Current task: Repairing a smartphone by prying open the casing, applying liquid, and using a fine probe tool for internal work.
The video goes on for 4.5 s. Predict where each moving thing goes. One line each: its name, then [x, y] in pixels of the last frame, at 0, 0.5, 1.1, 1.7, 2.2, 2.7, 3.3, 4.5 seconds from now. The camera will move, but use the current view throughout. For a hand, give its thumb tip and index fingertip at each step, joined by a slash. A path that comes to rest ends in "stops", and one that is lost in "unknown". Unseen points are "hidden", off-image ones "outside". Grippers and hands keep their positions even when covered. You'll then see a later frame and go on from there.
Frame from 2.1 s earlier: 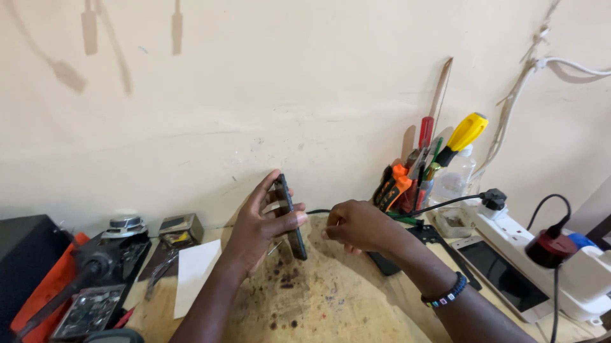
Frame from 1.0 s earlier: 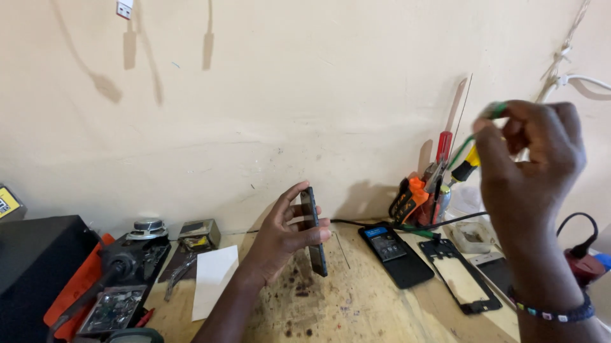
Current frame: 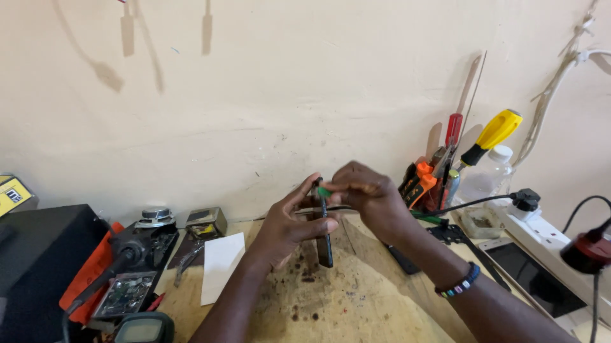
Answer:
black smartphone body: [324, 223] [321, 222] [322, 221] [321, 219] [321, 218] [321, 220] [314, 216] [302, 209]
green toothbrush: [347, 201] [350, 210] [359, 207] [357, 211] [364, 209] [360, 210] [363, 233] [339, 269]
left hand: [335, 225]/[316, 174] [331, 227]/[307, 171] [334, 224]/[312, 170] [334, 226]/[307, 167] [337, 233]/[309, 166] [336, 236]/[310, 166] [330, 234]/[307, 162] [319, 218]/[294, 159]
right hand: [329, 198]/[324, 189] [334, 212]/[330, 202] [335, 194]/[336, 188] [330, 198]/[331, 190] [335, 203]/[337, 197] [333, 207]/[334, 199] [355, 195]/[356, 185] [351, 250]/[340, 226]

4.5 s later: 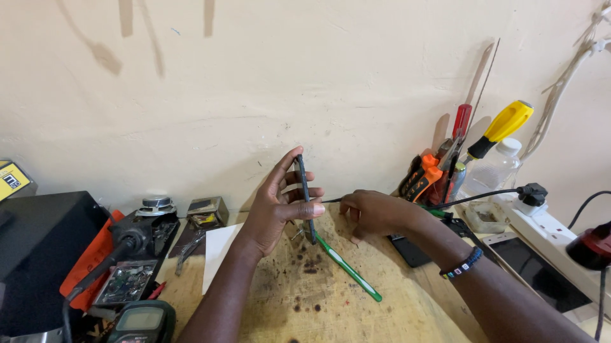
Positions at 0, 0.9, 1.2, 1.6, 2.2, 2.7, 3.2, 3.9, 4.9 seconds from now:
black smartphone body: [305, 199] [292, 194] [287, 201] [290, 202] [295, 205] [293, 205] [291, 202] [293, 203] [299, 207]
left hand: [323, 209]/[298, 149] [305, 202]/[285, 148] [299, 210]/[293, 154] [301, 211]/[297, 157] [308, 214]/[303, 160] [307, 212]/[301, 159] [304, 210]/[296, 157] [306, 209]/[298, 158] [312, 215]/[299, 168]
right hand: [354, 242]/[343, 218] [337, 203]/[342, 183] [330, 200]/[332, 185] [328, 203]/[329, 192] [335, 197]/[333, 189] [341, 189]/[330, 174] [339, 198]/[325, 202] [330, 230]/[344, 223] [334, 187]/[332, 184]

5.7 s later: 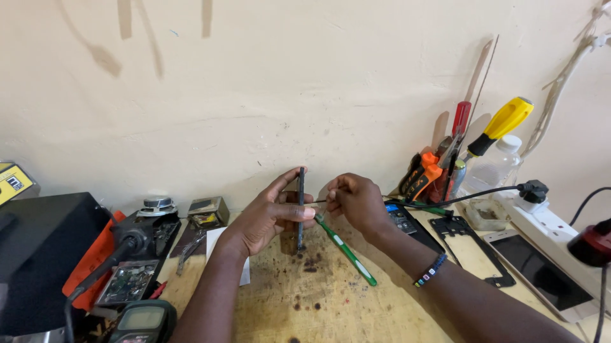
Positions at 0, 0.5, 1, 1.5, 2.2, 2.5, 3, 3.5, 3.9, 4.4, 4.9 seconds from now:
black smartphone body: [301, 211] [300, 210] [301, 210] [296, 204] [317, 209] [317, 209] [314, 203] [314, 202] [316, 201] stops
thin metal needle: hidden hidden hidden hidden [350, 157] [340, 172] [340, 188] stops
left hand: [314, 215]/[302, 170] [313, 215]/[300, 171] [313, 215]/[302, 170] [310, 208]/[297, 159] [338, 220]/[314, 158] [337, 217]/[313, 158] [335, 208]/[303, 156] [333, 207]/[301, 155] [334, 203]/[301, 154] [338, 206]/[307, 156] [342, 208]/[310, 158]
right hand: [333, 192]/[328, 192] [335, 191]/[330, 190] [333, 194]/[328, 189] [319, 213]/[322, 208] [344, 159]/[331, 178] [335, 171]/[328, 170] [327, 188]/[329, 184] [328, 187]/[330, 185] [332, 184]/[331, 185] stops

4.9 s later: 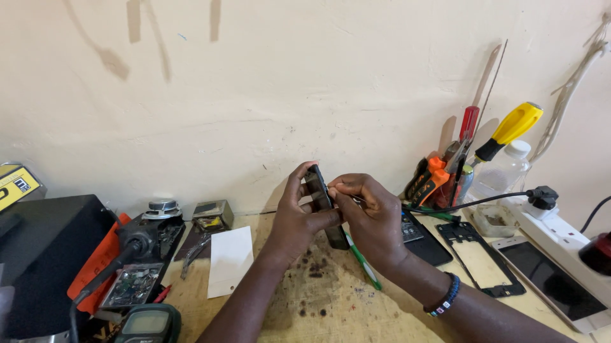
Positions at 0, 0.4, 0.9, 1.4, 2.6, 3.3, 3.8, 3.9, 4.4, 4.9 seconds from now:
black smartphone body: [327, 207] [317, 199] [317, 196] [319, 196] [327, 217] [332, 219] stops
thin metal needle: [347, 194] hidden hidden hidden [356, 180] [353, 177] [347, 185] [347, 188] [354, 178] [354, 180]
left hand: [349, 212]/[316, 161] [334, 208]/[303, 165] [341, 200]/[306, 168] [345, 204]/[309, 168] [334, 215]/[328, 163] [345, 218]/[331, 165] [351, 217]/[329, 163] stops
right hand: [340, 187]/[338, 185] [336, 194]/[333, 190] [334, 192]/[323, 185] [333, 190]/[324, 182] [343, 181]/[339, 172] [346, 179]/[347, 171] [344, 181]/[341, 177] [342, 184]/[339, 181] [344, 181]/[344, 176] [344, 182]/[344, 178]

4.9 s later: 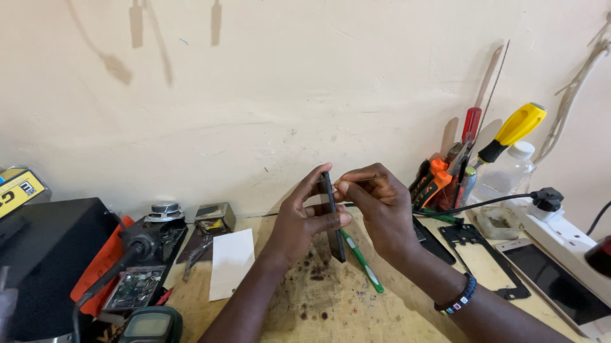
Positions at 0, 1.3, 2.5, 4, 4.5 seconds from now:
thin metal needle: [354, 182] [348, 189] [346, 191] hidden hidden
left hand: [350, 216]/[328, 163] [346, 210]/[319, 156] [346, 209]/[318, 157] [338, 210]/[318, 166] [336, 211]/[320, 167]
right hand: [344, 184]/[344, 180] [336, 192]/[337, 185] [339, 192]/[337, 186] [368, 234]/[376, 235] [389, 208]/[398, 219]

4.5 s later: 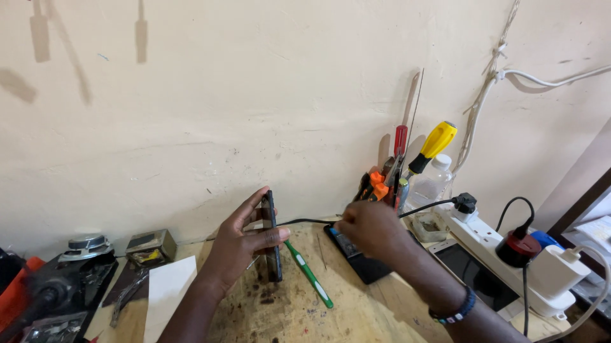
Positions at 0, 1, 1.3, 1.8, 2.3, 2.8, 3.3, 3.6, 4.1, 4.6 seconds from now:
black smartphone body: [273, 235] [277, 242] [282, 246] [283, 248] [283, 244] [284, 242] [283, 241] [282, 237] [277, 238] [277, 237]
black tweezers: [397, 189] [316, 233] [323, 192] [327, 194] [328, 196] [328, 196] [327, 200] [325, 200] [322, 208] [322, 207]
left hand: [285, 231]/[268, 186] [290, 235]/[269, 189] [292, 237]/[276, 190] [295, 243]/[278, 194] [299, 239]/[275, 187] [303, 239]/[280, 187] [302, 239]/[278, 183] [299, 232]/[275, 182] [293, 233]/[267, 178] [294, 234]/[268, 178]
right hand: [337, 222]/[347, 232] [308, 234]/[311, 234] [303, 205]/[308, 196] [299, 206]/[302, 203] [296, 212]/[298, 207] [292, 211]/[293, 207] [289, 217]/[291, 211] [289, 213]/[291, 209] [284, 224]/[285, 221] [282, 222]/[283, 221]

